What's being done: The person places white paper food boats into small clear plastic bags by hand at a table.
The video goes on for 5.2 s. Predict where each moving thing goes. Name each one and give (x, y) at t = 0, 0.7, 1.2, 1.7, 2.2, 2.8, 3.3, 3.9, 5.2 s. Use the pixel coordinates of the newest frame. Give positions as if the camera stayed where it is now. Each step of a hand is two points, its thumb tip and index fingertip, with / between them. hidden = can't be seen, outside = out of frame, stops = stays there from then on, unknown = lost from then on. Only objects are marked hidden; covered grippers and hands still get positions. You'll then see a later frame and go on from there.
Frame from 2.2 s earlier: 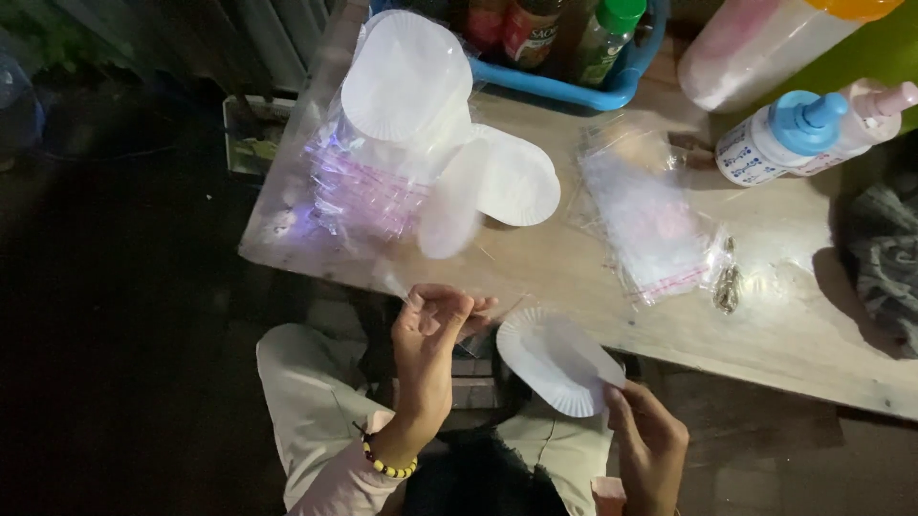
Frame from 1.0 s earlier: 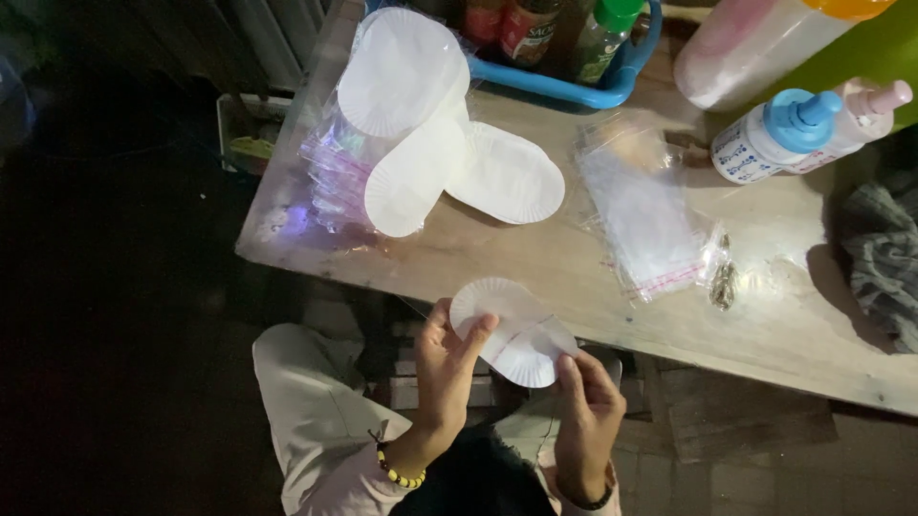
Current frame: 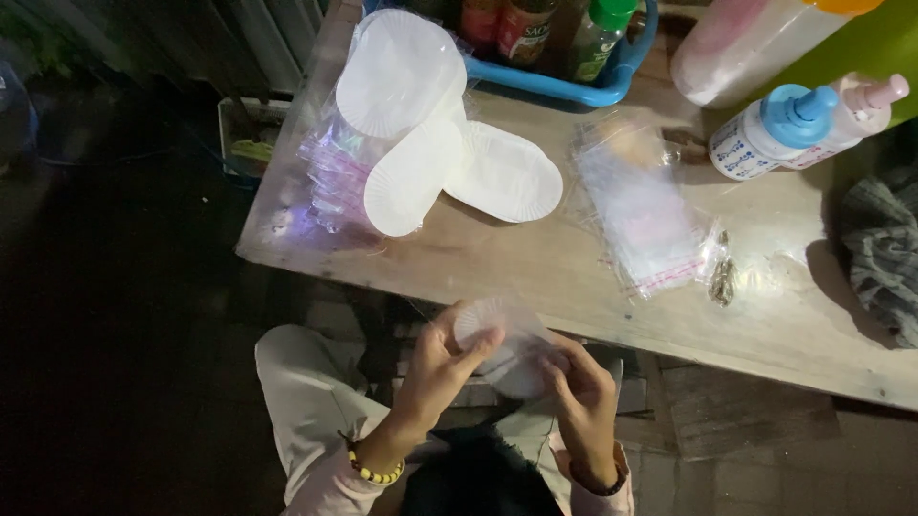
white paper food boat: (506, 347) (519, 348) (543, 341) (536, 340) (547, 345) (555, 355) (525, 355) (528, 353) (532, 334)
small clear plastic bag: (496, 333) (509, 331) (538, 324) (532, 325) (540, 328) (555, 348) (527, 352) (531, 350) (534, 332)
left hand: (502, 334)/(490, 333) (501, 333)/(490, 316) (520, 363)/(511, 320) (510, 334)/(512, 324) (524, 356)/(527, 358) (503, 408)/(490, 364) (494, 333)/(475, 285) (502, 338)/(486, 294) (515, 354)/(480, 289)
right hand: (543, 359)/(536, 334) (543, 348)/(545, 330) (569, 344)/(552, 330) (536, 364)/(538, 336) (560, 352)/(571, 321) (563, 342)/(566, 347) (531, 347)/(529, 348) (539, 341)/(545, 362) (544, 349)/(546, 344)

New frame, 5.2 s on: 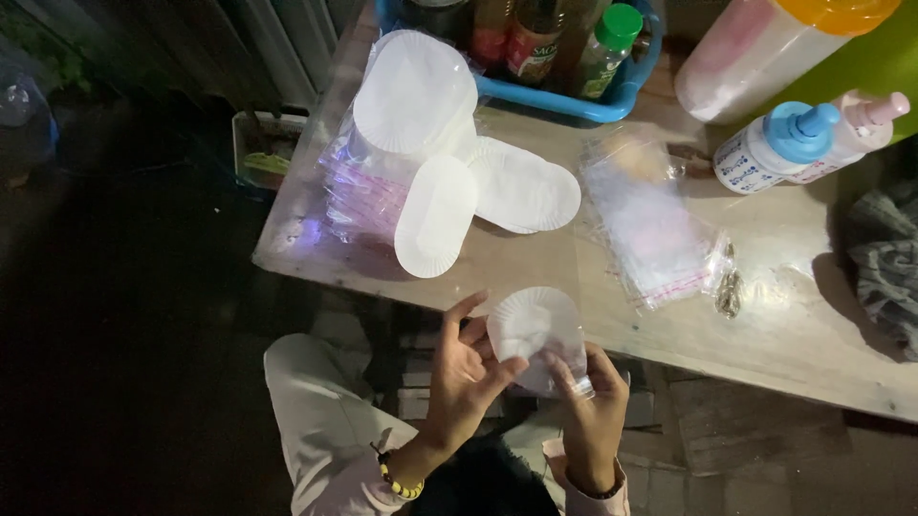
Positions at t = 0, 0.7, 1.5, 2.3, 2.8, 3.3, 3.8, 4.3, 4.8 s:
white paper food boat: (536, 340) (530, 330) (530, 341) (531, 327) (532, 327) (520, 325) (523, 321) (430, 224) (412, 78)
small clear plastic bag: (538, 338) (532, 327) (533, 336) (534, 327) (535, 327) (524, 328) (526, 324) (430, 226) (412, 83)
left hand: (520, 359)/(486, 295) (513, 349)/(493, 300) (519, 354)/(505, 315) (521, 354)/(516, 322) (521, 352)/(519, 334) (503, 334)/(493, 298) (507, 333)/(499, 309) (439, 268)/(409, 224) (382, 93)/(376, 41)
right hand: (548, 356)/(550, 350) (528, 350)/(555, 333) (542, 355)/(542, 361) (546, 351)/(544, 356) (541, 359)/(541, 362) (540, 360)/(542, 371) (548, 356)/(568, 388) (558, 369)/(562, 342) (571, 376)/(572, 344)

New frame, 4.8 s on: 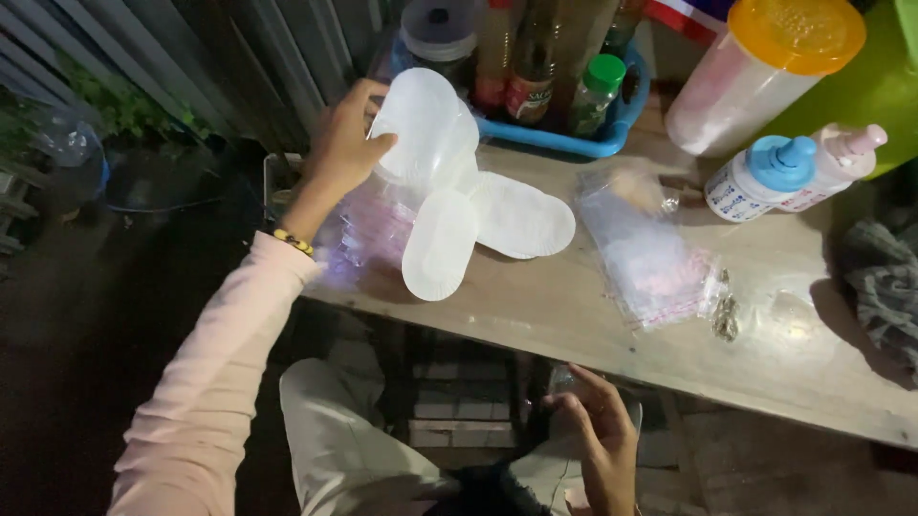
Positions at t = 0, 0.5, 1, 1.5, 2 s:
small clear plastic bag: (417, 128) (398, 127) stops
small clear plastic bag: hidden (646, 257) (652, 274) (571, 382) (480, 375)
left hand: (392, 136)/(388, 93) (354, 412)/(359, 397) (392, 495)/(430, 495) (514, 399)/(535, 359) (493, 401)/(503, 383)
right hand: (568, 397)/(571, 367) (588, 372)/(589, 349) (629, 316)/(641, 296) (600, 379)/(605, 374) (511, 317)/(502, 302)

